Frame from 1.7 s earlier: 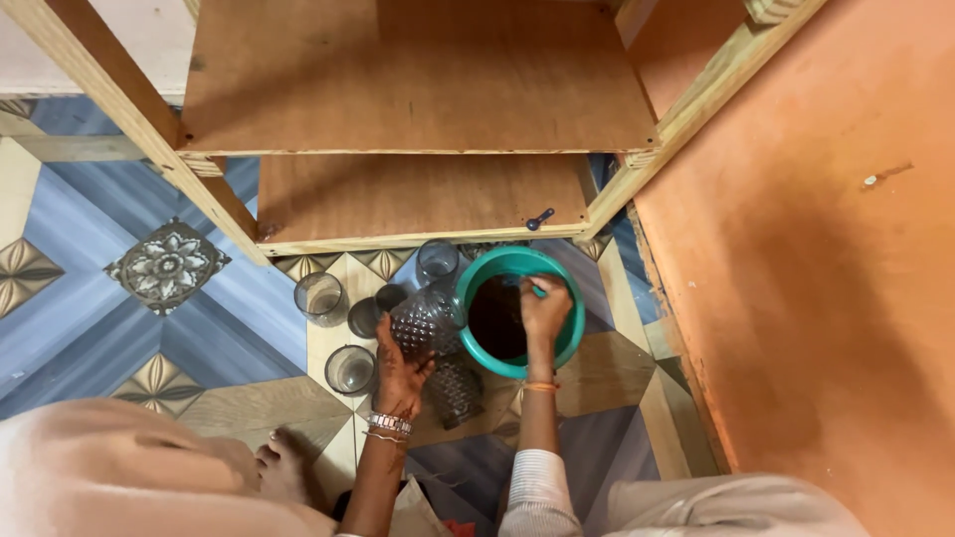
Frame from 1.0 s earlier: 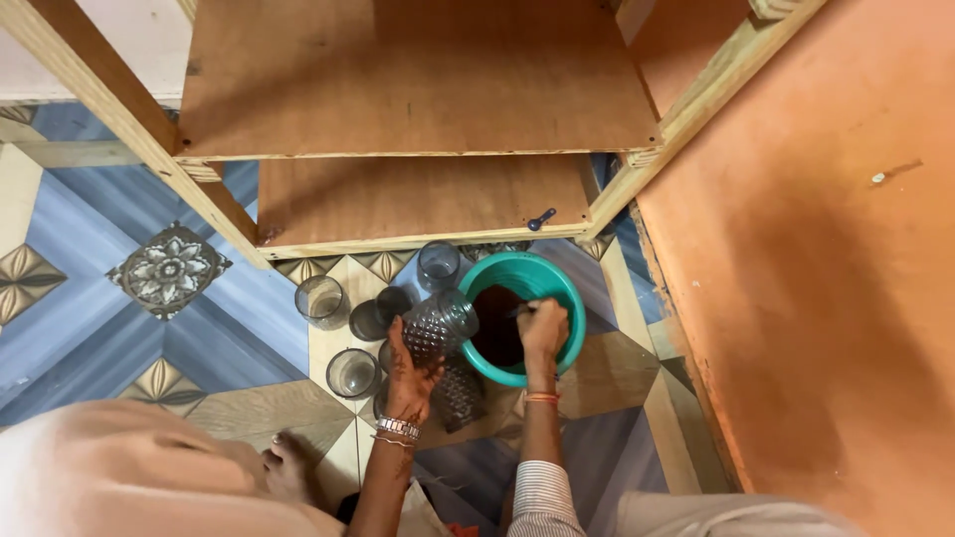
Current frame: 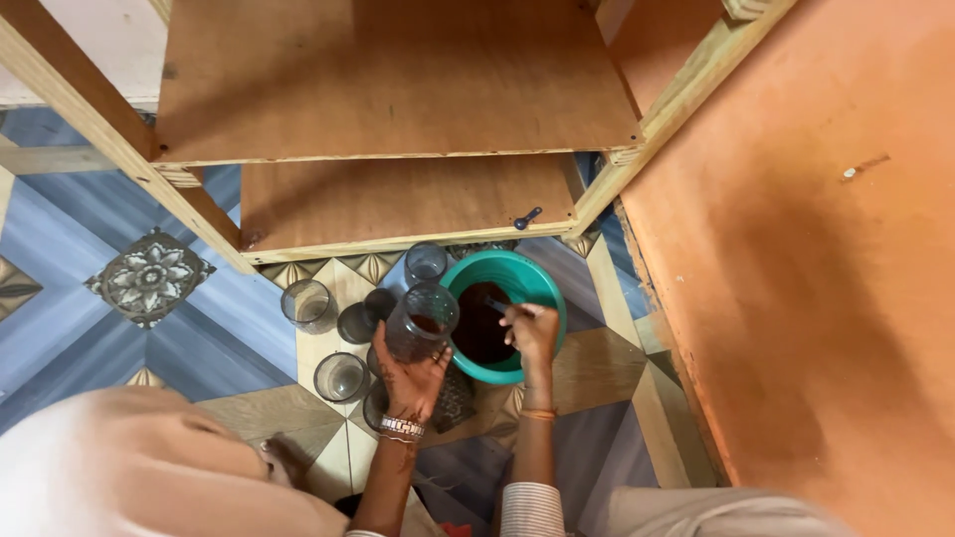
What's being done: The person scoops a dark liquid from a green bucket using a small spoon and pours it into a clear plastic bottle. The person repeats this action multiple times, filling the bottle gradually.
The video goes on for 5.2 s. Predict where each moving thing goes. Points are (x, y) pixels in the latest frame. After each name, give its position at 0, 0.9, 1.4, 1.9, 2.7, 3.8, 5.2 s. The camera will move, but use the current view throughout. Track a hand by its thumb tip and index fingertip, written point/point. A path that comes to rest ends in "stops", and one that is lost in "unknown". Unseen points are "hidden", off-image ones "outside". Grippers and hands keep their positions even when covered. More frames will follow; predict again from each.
clear textured plastic jar: (419, 324) (416, 314) (427, 313) (452, 336) (465, 306) (430, 322) (418, 317)
small blue measuring spoon: (497, 306) (477, 330) (507, 323) (541, 289) (514, 291) (538, 314) (519, 324)
left hand: (381, 329)/(415, 320) (375, 322)/(406, 309) (384, 334)/(399, 308) (405, 336)/(429, 328) (421, 312)/(442, 302) (403, 321)/(457, 314) (385, 321)/(430, 316)
right hand: (510, 312)/(506, 311) (471, 316)/(468, 319) (531, 319)/(531, 327) (573, 295)/(568, 301) (556, 309)/(536, 288) (551, 307)/(545, 304) (527, 315)/(523, 314)

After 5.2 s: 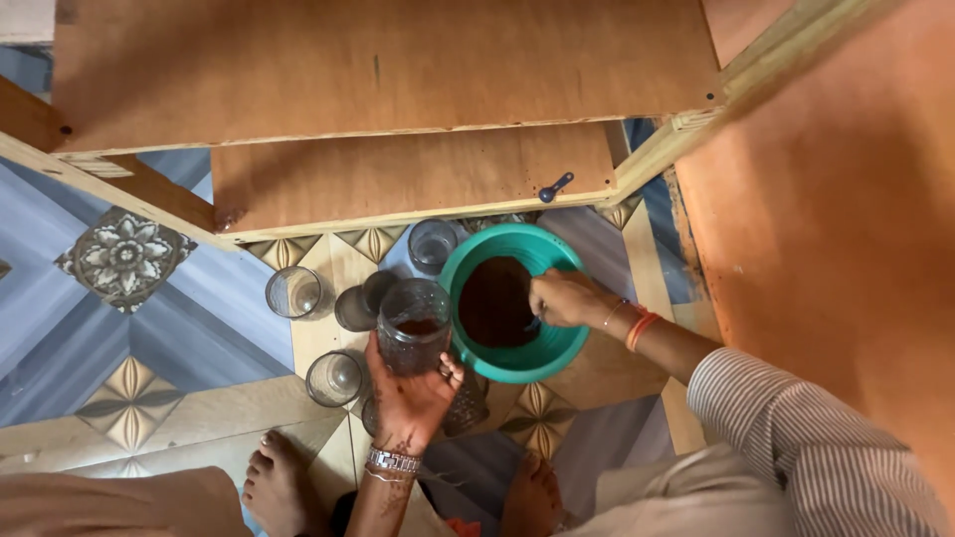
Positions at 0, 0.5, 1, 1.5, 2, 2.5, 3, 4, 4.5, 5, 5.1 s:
clear textured plastic jar: (413, 327) (425, 329) (443, 342) (448, 340) (455, 344) (448, 350) (434, 344) (429, 344) stops
small blue measuring spoon: (534, 322) (545, 329) (539, 341) (540, 318) (513, 302) (491, 332) (518, 305) (503, 283) (516, 277) (494, 293) (495, 292)
left hand: (373, 334)/(428, 323) (372, 345)/(412, 330) (389, 350)/(419, 331) (395, 355)/(417, 330) (405, 352)/(426, 334) (394, 347)/(434, 346) (382, 347)/(426, 346) (378, 346)/(424, 346) (382, 347)/(425, 342) (378, 349)/(423, 344) (373, 350)/(414, 341)
right hand: (545, 311)/(539, 311) (559, 316)/(553, 319) (563, 339)/(557, 331) (563, 311)/(558, 302) (550, 297)/(545, 294) (524, 352)/(503, 344) (538, 309)/(536, 303) (505, 288)/(506, 288) (525, 279)/(534, 279) (492, 293)/(498, 295) (499, 288)/(501, 291)

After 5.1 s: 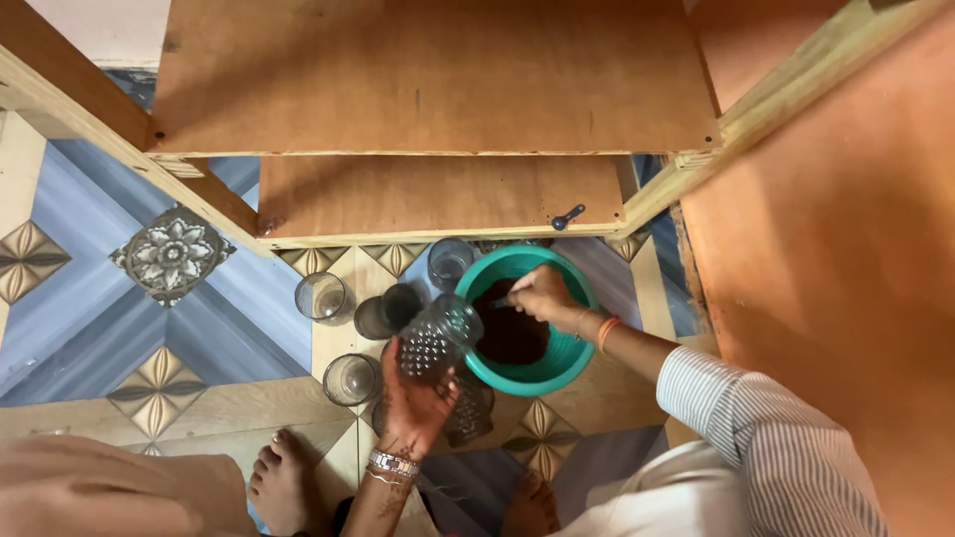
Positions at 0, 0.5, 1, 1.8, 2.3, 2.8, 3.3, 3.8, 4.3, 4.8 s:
clear textured plastic jar: (437, 339) (417, 324) (412, 345) (439, 337) (440, 339) (445, 344) (451, 355) (446, 358) (432, 347) (450, 349)
small blue measuring spoon: (504, 301) (517, 303) (551, 321) (512, 292) (509, 280) (505, 292) (501, 305) (497, 317) (506, 306) (520, 302)
left hand: (389, 342)/(426, 339) (375, 341)/(411, 325) (381, 352)/(440, 342) (400, 342)/(450, 340) (403, 339)/(457, 338) (409, 341)/(459, 338) (411, 356)/(462, 349) (405, 364)/(454, 350) (386, 362)/(428, 350) (401, 356)/(423, 343)
right hand: (509, 298)/(511, 301) (532, 298)/(532, 303) (576, 338)/(572, 334) (543, 313)/(539, 308) (517, 293)/(533, 304) (502, 311)/(500, 307) (512, 299)/(517, 294) (491, 321)/(495, 322) (517, 304)/(516, 308) (539, 299)/(538, 303)

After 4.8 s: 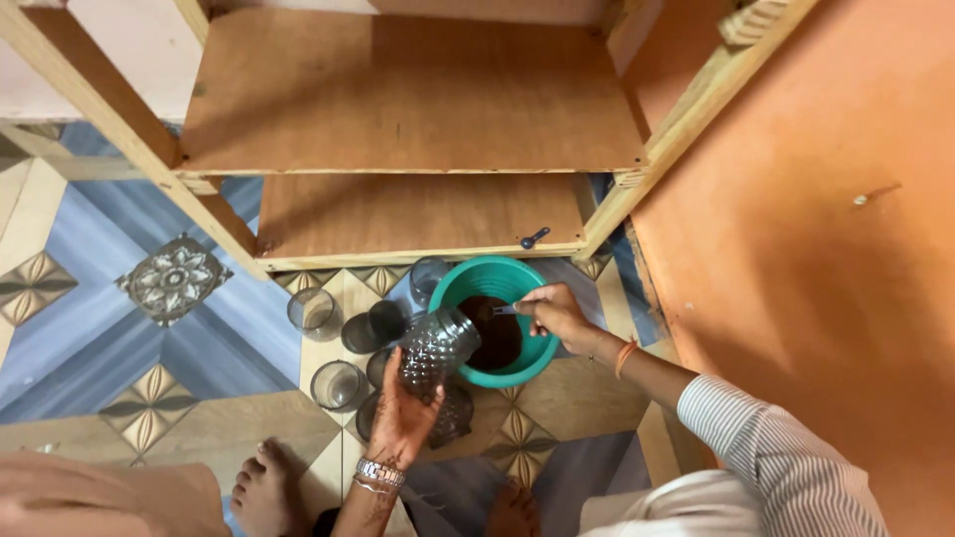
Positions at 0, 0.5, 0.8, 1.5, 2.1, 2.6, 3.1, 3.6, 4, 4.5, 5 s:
small blue measuring spoon: (500, 310) (482, 322) (481, 338) (479, 309) (480, 336) (482, 347) (475, 349) (478, 334) (483, 296) (473, 317) (469, 323)
right hand: (516, 306)/(516, 311) (502, 312)/(503, 319) (492, 335)/(489, 334) (504, 308)/(504, 312) (494, 331)/(498, 334) (481, 345)/(483, 348) (490, 339)/(490, 346) (499, 325)/(499, 335) (506, 294)/(506, 307) (490, 301)/(494, 320) (485, 313)/(485, 322)

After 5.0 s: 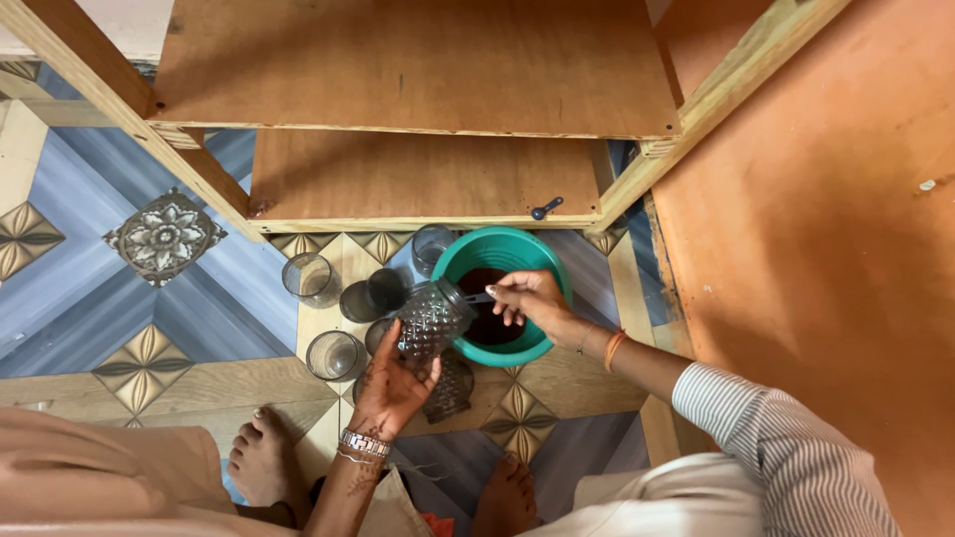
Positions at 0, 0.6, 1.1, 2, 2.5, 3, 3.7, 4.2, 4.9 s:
small blue measuring spoon: (476, 298) (476, 301) (464, 276) (487, 313) (487, 319) (488, 325) (492, 290) (473, 271) (462, 302)
left hand: (396, 327)/(410, 324) (396, 327)/(413, 326) (372, 326)/(425, 329) (378, 329)/(424, 331) (407, 331)/(423, 323) (387, 325)/(415, 322) stops
right hand: (493, 289)/(493, 297) (491, 299)/(488, 291) (495, 273)/(489, 279) (500, 315)/(502, 314) (493, 322)/(494, 318) (495, 320)/(496, 324) (511, 290)/(507, 292) (505, 275)/(498, 273) (472, 307)/(467, 297)

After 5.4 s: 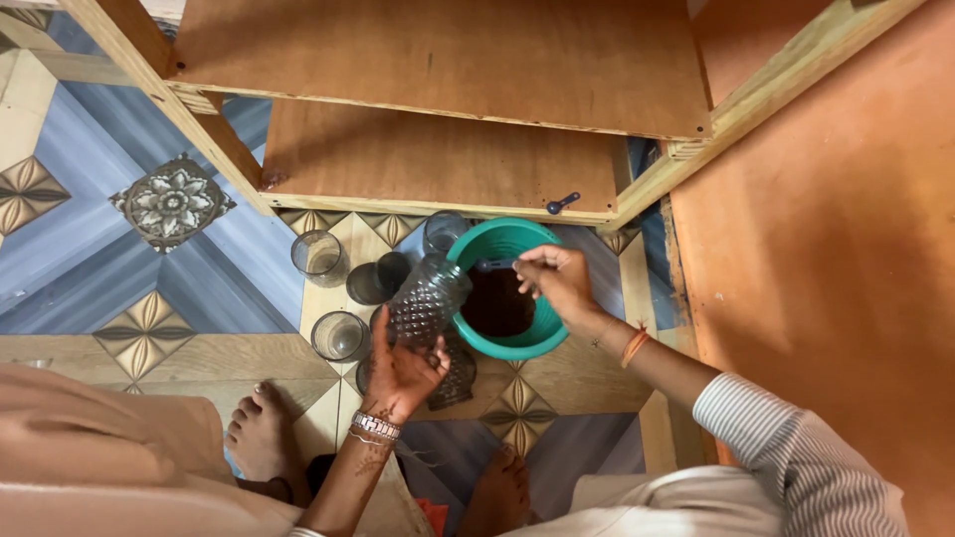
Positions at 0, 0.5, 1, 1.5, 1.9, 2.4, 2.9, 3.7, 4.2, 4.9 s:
clear textured plastic jar: (427, 300) (408, 306) (409, 307) (411, 304) (412, 305) (417, 305) stops
small blue measuring spoon: (495, 264) (505, 321) (497, 286) (504, 272) (496, 272) (495, 281) (505, 290) (490, 274) (486, 283) (496, 290)
right hand: (518, 267)/(516, 266) (509, 313)/(509, 311) (509, 284)/(507, 283) (510, 271)/(507, 268) (501, 271)/(500, 268) (509, 278)/(507, 276) (523, 285)/(520, 284) (494, 267)/(489, 271) (501, 276)/(494, 279) (520, 280)/(516, 283)

